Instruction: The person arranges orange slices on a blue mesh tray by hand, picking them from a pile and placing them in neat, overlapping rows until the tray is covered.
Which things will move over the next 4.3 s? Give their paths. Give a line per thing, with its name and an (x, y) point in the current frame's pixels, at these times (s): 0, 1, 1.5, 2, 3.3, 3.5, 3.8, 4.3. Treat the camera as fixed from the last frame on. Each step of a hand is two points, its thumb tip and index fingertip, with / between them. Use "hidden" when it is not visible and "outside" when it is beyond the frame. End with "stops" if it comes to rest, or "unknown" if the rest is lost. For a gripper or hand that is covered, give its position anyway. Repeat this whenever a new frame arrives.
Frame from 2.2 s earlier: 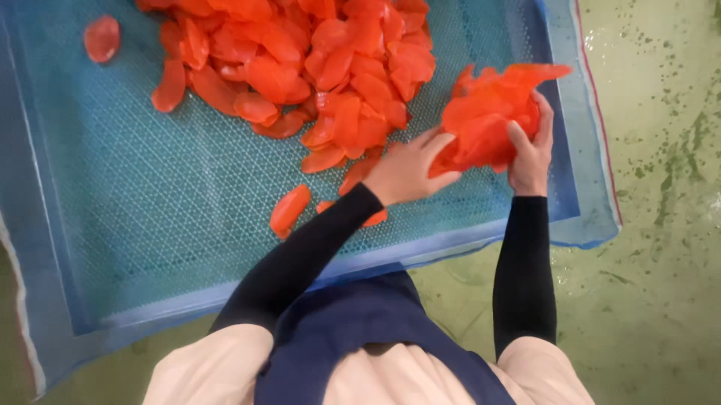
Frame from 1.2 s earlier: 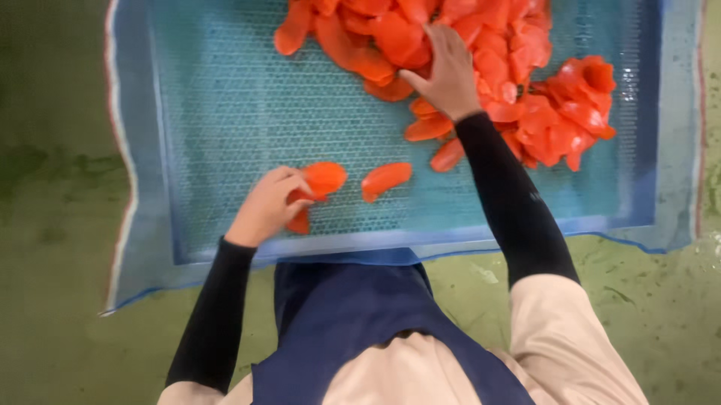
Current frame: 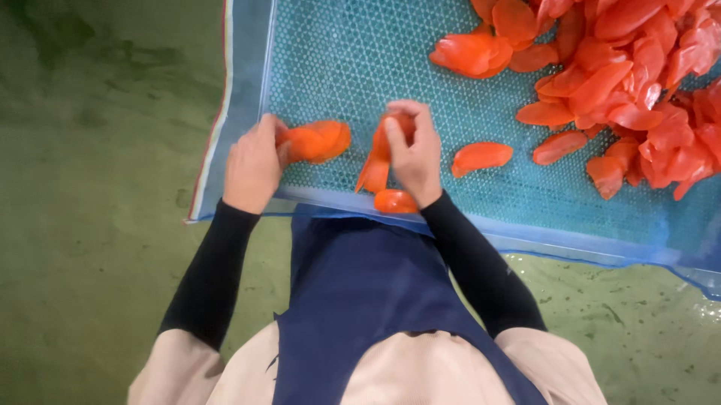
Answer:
broad orange slice: (315, 141) (336, 100) (336, 100) (346, 116) (317, 127) stops
oval orange slice: (481, 158) (481, 158) (481, 158) (481, 158) (458, 174) (469, 171) (486, 173) (531, 205)
split orange slice: (379, 160) (340, 149) (367, 150) (397, 152) (368, 159) stops
left hand: (288, 144)/(279, 136) (320, 162)/(330, 134) (300, 107)/(304, 79) (342, 119)/(356, 101) (453, 161)/(457, 158) (465, 170)/(460, 171) (473, 195)/(459, 188) (437, 199)/(435, 173)
right hand: (392, 116)/(393, 101) (344, 167)/(356, 144) (332, 174)/(343, 171) (410, 161)/(409, 153) (463, 187)/(473, 165) (475, 183)/(472, 164) (498, 174)/(474, 164) (496, 209)/(496, 203)

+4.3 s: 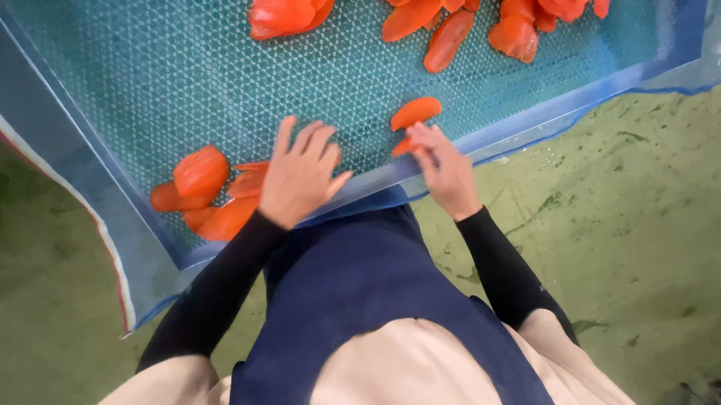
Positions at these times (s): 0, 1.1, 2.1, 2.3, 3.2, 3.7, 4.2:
long orange slice: (447, 40) (461, 56) hidden hidden hidden hidden hidden
small stack of orange slices: (290, 16) (303, 30) (247, 98) (273, 92) hidden hidden hidden
left hand: (350, 173)/(332, 152) (300, 57)/(291, 17) (193, 126)/(171, 90) (258, 118)/(244, 95) (258, 159)/(255, 130) (278, 119)/(273, 93) outside
right hand: (411, 149)/(408, 143) (471, 72)/(462, 50) (273, 100)/(265, 90) (285, 67)/(287, 61) (335, 133)/(327, 124) (383, 76)/(351, 64) (391, 131)/(377, 121)

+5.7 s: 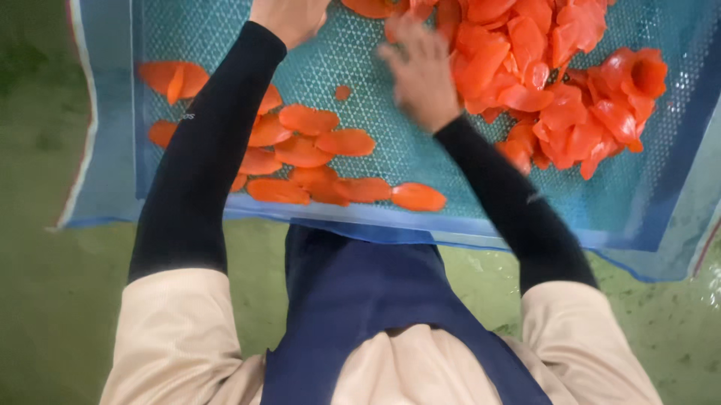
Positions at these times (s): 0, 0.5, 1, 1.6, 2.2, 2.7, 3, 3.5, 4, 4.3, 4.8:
wide flat orange slice: hidden hidden hidden hidden hidden (289, 72) (272, 57) (253, 85) outside outside outside
right hand: (407, 75)/(376, 50) (412, 4)/outside (290, 105)/(279, 91) outside (340, 92)/(344, 71) (282, 63)/(274, 53) (307, 3)/outside (233, 84)/(222, 56) outside (259, 64)/(263, 43) outside

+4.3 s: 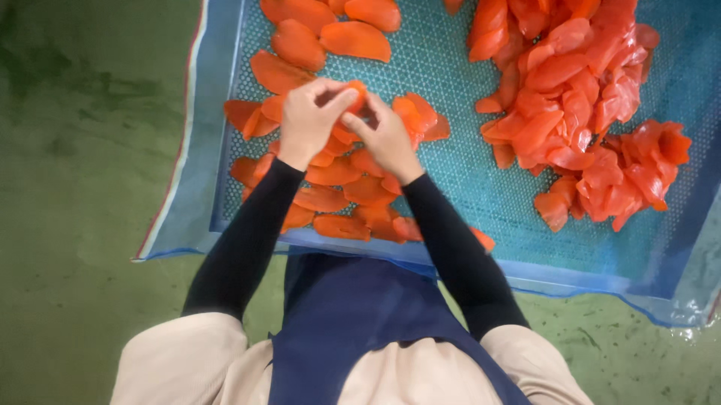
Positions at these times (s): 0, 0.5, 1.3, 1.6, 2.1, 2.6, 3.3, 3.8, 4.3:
rounded orange slice: hidden hidden (418, 123) (415, 114) (414, 125) (397, 144) stops
oval orange slice: hidden hidden hidden hidden hidden hidden (472, 176) (483, 222) (481, 219)
left hand: (354, 92)/(348, 90) (323, 72)/(312, 73) (392, 124)/(399, 123) (359, 124)/(350, 91) (381, 135)/(405, 110) (354, 124)/(360, 119) (479, 153)/(490, 139) (449, 195)/(454, 180) (438, 201)/(449, 188)
right hand: (348, 108)/(350, 88) (418, 56)/(421, 37) (431, 124)/(439, 122) (426, 122)/(429, 116) (426, 136)/(431, 140) (509, 135)/(550, 122) (485, 178)/(485, 169) (481, 230)/(492, 220) (585, 165)/(586, 150)

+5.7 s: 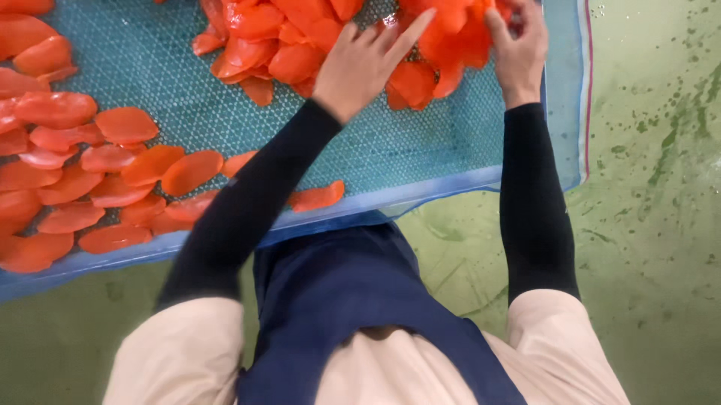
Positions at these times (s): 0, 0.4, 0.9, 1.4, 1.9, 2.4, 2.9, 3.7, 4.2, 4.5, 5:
bunch of orange slices: (451, 39) (428, 39) stops
small oval orange slice: hidden hidden hidden hidden hidden hidden hidden (429, 150) (416, 171) stops
thin orange slice: hidden hidden hidden hidden hidden hidden hidden hidden hidden (492, 94) (478, 155)
left hand: (380, 53)/(422, 21) (318, 116)/(316, 102) (364, 169)/(346, 130) (324, 190)/(312, 169) (310, 152)/(306, 128) (338, 163)/(325, 136) (319, 172)/(310, 150) (362, 178)/(356, 144) (394, 85)/(414, 71) (414, 61)/(436, 57) (461, 120)/(466, 111)
right hand: (502, 8)/outside (408, 154)/(389, 155) (379, 154)/(378, 141) (385, 182)/(373, 183) (353, 144)/(343, 133) (339, 168)/(339, 140) (380, 149)/(385, 136) (442, 163)/(434, 152) (443, 85)/(450, 72) (517, 99)/(509, 104) (457, 134)/(464, 118)

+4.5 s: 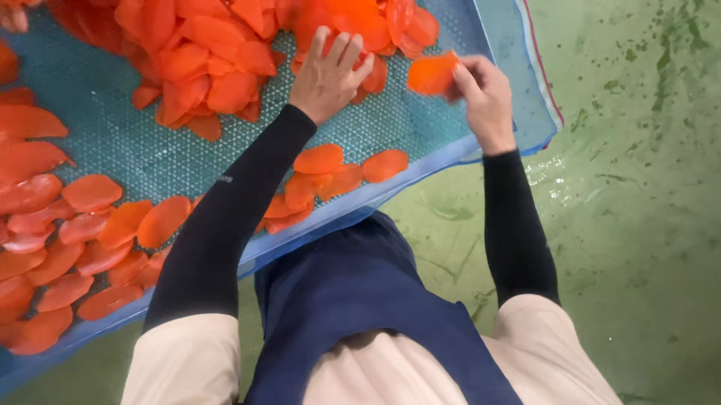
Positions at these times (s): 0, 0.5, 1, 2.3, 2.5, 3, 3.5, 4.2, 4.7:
thin orange slice: (434, 74) (437, 138) stops
left hand: (350, 63)/(369, 53) (404, 109)/(406, 99) (311, 104)/(319, 75) (338, 135)/(336, 117) (339, 123)/(319, 103) (420, 127)/(407, 90) (389, 119)/(369, 101) (370, 62)/(359, 51) (387, 69)/(373, 41)
right hand: (458, 73)/(452, 80) (407, 123)/(411, 105) (387, 98)/(392, 75) (350, 126)/(348, 98) (396, 113)/(394, 82) (440, 107)/(439, 86) (436, 95)/(435, 80) (447, 13)/(447, 6) (441, 27)/(412, 9)

